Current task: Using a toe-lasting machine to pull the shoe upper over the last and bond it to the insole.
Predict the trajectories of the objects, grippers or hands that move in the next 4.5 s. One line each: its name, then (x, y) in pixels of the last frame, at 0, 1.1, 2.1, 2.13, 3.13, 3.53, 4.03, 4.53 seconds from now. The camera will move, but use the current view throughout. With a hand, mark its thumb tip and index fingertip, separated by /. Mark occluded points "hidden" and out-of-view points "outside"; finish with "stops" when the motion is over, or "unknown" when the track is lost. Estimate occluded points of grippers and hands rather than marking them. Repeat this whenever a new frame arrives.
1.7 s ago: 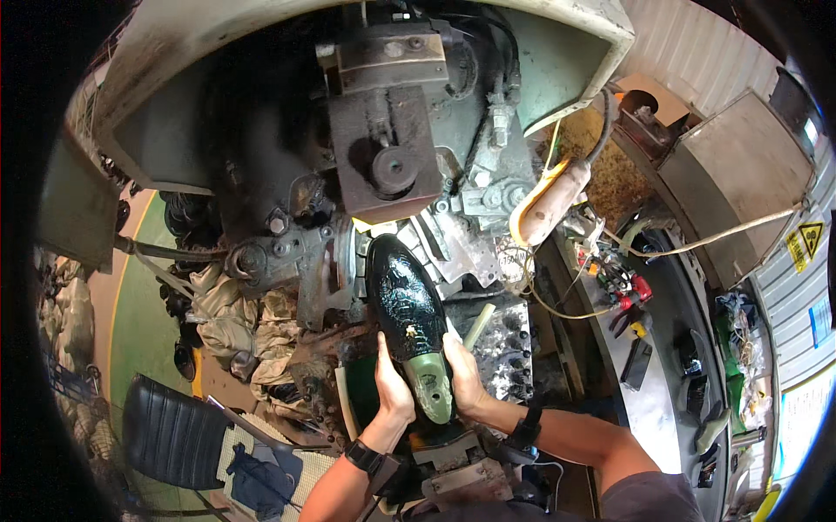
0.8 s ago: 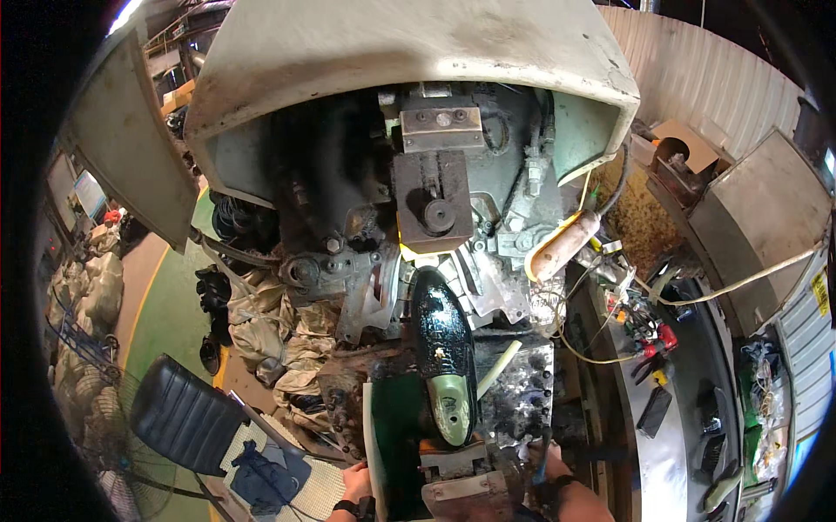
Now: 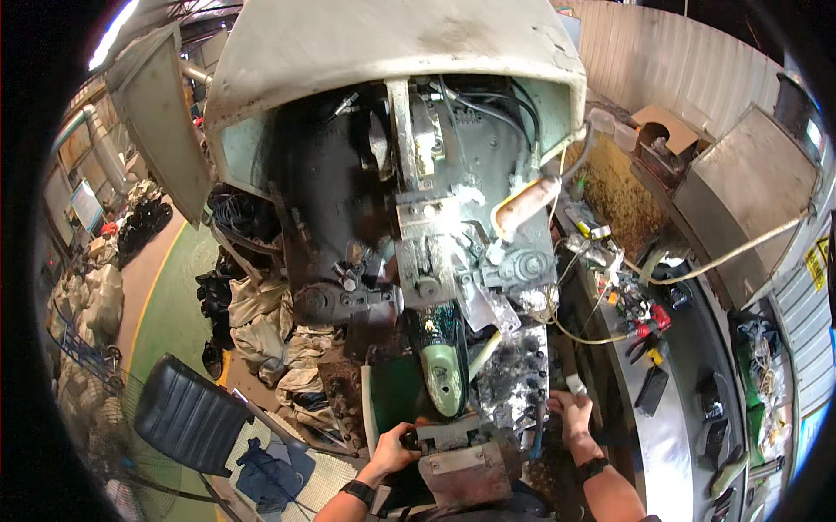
black shoe on green last: (410, 440) (665, 468) hidden hidden hidden hidden hidden hidden
black patent shoe upper: hidden hidden (722, 520) (723, 518) (744, 496) (699, 513) (712, 483) (704, 480)
green shoe last: hidden (725, 485) (725, 485) (725, 485) (656, 488) (618, 477) (595, 517) (586, 517)
left hand: (424, 454)/(416, 432) (602, 381)/(603, 381) (631, 459)/(633, 450) (628, 459)/(630, 450) (707, 496)/(704, 470) (660, 501)/(660, 467) (685, 456)/(677, 457) (677, 452)/(667, 441)
right hand: (561, 394)/(557, 393) (633, 507)/(685, 463) outside outside outside outside outside/(636, 519) (623, 518)/(654, 515)

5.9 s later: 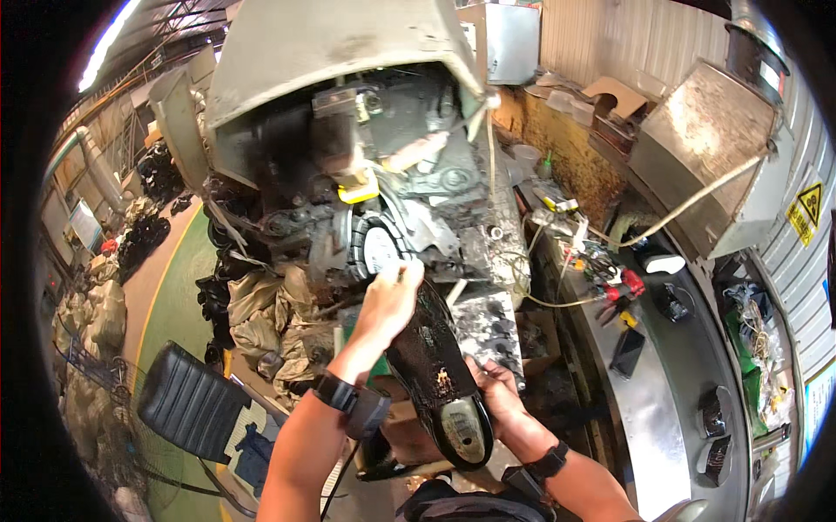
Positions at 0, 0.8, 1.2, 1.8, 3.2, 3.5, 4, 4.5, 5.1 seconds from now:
black shoe on green last: hidden hidden hidden hidden (385, 485) (385, 485) (373, 472) (356, 452) (479, 425)
black patent shoe upper: (428, 355) (382, 263) (390, 272) stops
green shoe last: (462, 428) (407, 330) (416, 338) (412, 337) (400, 315) stops
left hand: (416, 267)/(409, 268) (361, 283)/(379, 286) (363, 293)/(378, 300) (364, 298)/(380, 297) (305, 384)/(294, 377) (345, 439)/(349, 444) (392, 478)/(390, 455) (337, 469)/(330, 441) (415, 417)/(436, 338)
right hand: (468, 362)/(459, 361) (413, 287)/(410, 283) (421, 281)/(414, 285) (418, 280)/(412, 283) (543, 339)/(538, 347) (549, 422)/(547, 430) (537, 480)/(539, 491) (532, 475)/(522, 472) (568, 451)/(519, 442)

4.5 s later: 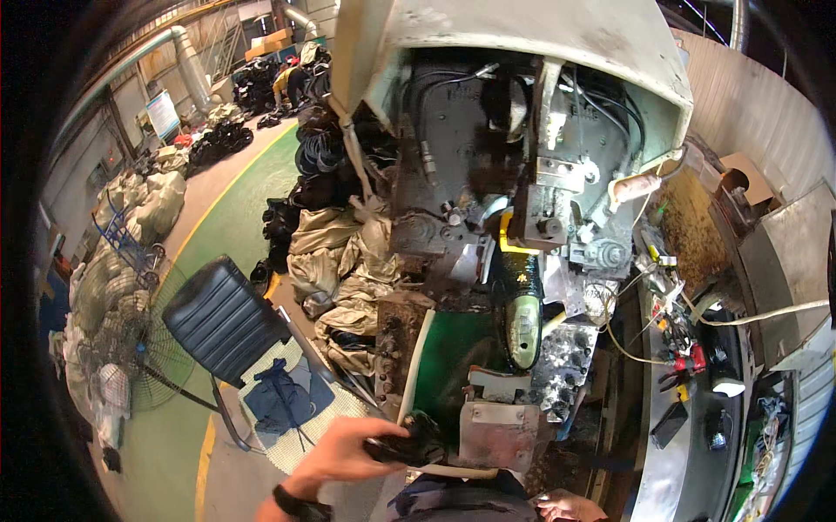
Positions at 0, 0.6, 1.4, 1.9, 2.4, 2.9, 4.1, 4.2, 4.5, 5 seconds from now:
black shoe on green last: (408, 441) (551, 458) outside hidden hidden hidden hidden hidden hidden hidden
left hand: (397, 464)/(398, 433) (570, 466)/(598, 388) outside outside outside outside outside outside outside outside
right hand: (550, 508)/(539, 500) (610, 502)/(569, 480) unknown

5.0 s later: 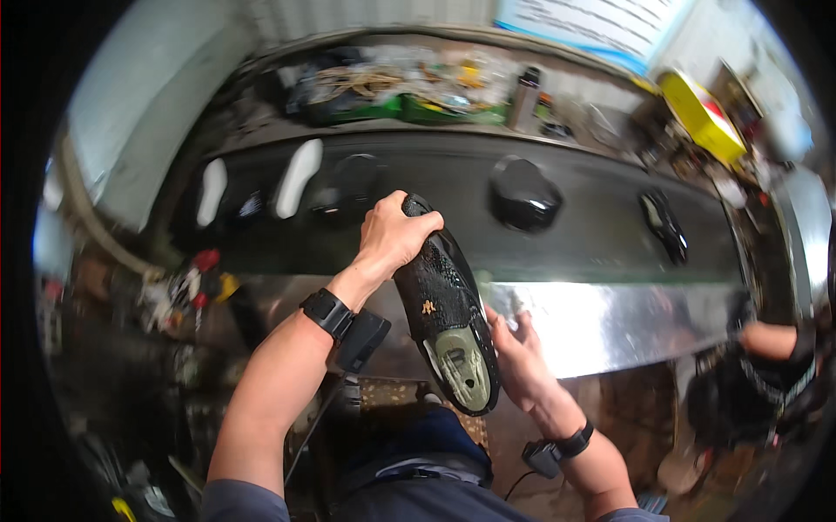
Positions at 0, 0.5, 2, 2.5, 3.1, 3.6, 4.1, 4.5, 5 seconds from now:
black patent shoe upper: (438, 287) (205, 465) (180, 499) (177, 499) (171, 502) stops
green shoe last: (460, 368) (253, 514) outside outside outside outside outside stops
left hand: (434, 223)/(415, 223) (154, 446)/(155, 442) (190, 519)/(191, 513) (186, 521)/(187, 510) unknown
right hand: (492, 323)/(505, 306) (206, 466)/(205, 456) (175, 489)/(175, 489) (172, 490)/(178, 494) (204, 515)/(192, 498) (190, 500)/(183, 483) (172, 499)/(170, 494) stops

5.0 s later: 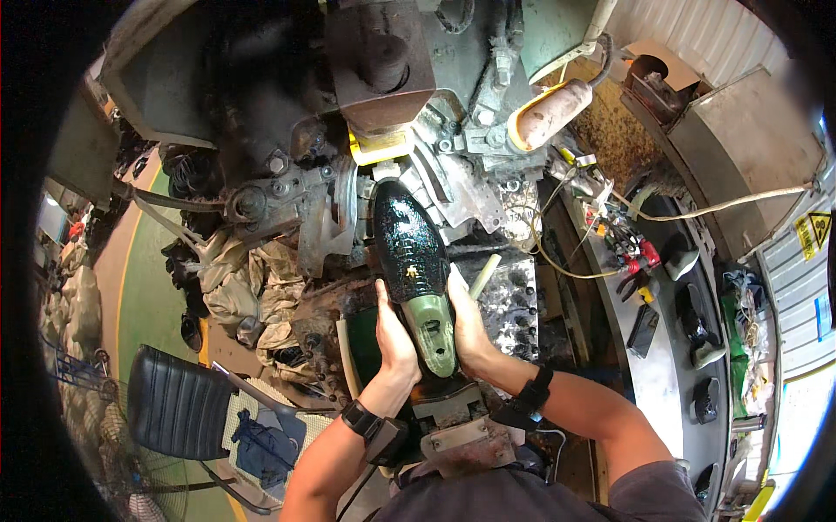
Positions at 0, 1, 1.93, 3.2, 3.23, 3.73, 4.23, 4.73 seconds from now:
black patent shoe upper: hidden hidden (275, 474) outside outside outside stops
green shoe last: hidden hidden (364, 514) outside outside outside stops
black patent shoe upper: hidden hidden hidden (715, 498) (715, 498) (691, 500) (694, 500) (697, 478)
green shoe last: hidden hidden hidden (667, 472) (667, 472) (668, 468) (659, 465) (670, 455)
left hand: (377, 282)/(413, 269) (323, 362)/(314, 352) (240, 442)/(226, 400) (653, 470)/(653, 455) (652, 473)/(652, 457) (641, 492)/(665, 464) (640, 485)/(660, 458) (702, 479)/(710, 467)
right hand: (454, 276)/(433, 265) (574, 309)/(566, 314) (474, 485)/(461, 433) outside outside (688, 518)/(680, 517) outside/(687, 512) outside/(685, 515)

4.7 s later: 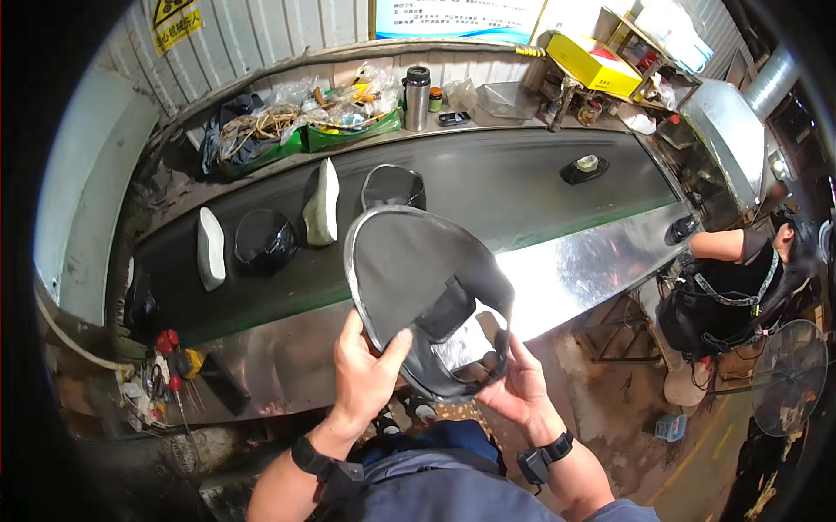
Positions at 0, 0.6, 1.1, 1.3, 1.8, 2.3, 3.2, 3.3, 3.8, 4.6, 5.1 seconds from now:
black patent shoe upper: (428, 300) (411, 360) (406, 343) (400, 348) (411, 351) (346, 389) (342, 370) (364, 355) (405, 364) (385, 355) (285, 430)
green shoe last: (391, 322) (371, 305) (433, 379) (430, 381) (387, 339) (387, 339) (387, 339) (387, 339) (387, 339) (414, 386) (327, 471)
left hand: (409, 342)/(395, 309) (377, 320)/(385, 325) (374, 288)/(367, 292) (365, 293)/(361, 299) (340, 325)/(353, 319) (294, 351)/(332, 349) (275, 380)/(330, 375) (305, 379)/(359, 374) (369, 317)/(379, 322) (362, 311)/(346, 308) (219, 408)/(209, 407)
right hand: (521, 333)/(497, 336) (458, 439)/(438, 425) (430, 411)/(438, 376) (418, 410)/(446, 355) (443, 398)/(468, 348) (400, 438)/(403, 404) (358, 451)/(364, 399) (371, 412)/(370, 377) (453, 430)/(437, 418) (418, 410)/(420, 365) (276, 425)/(293, 419)

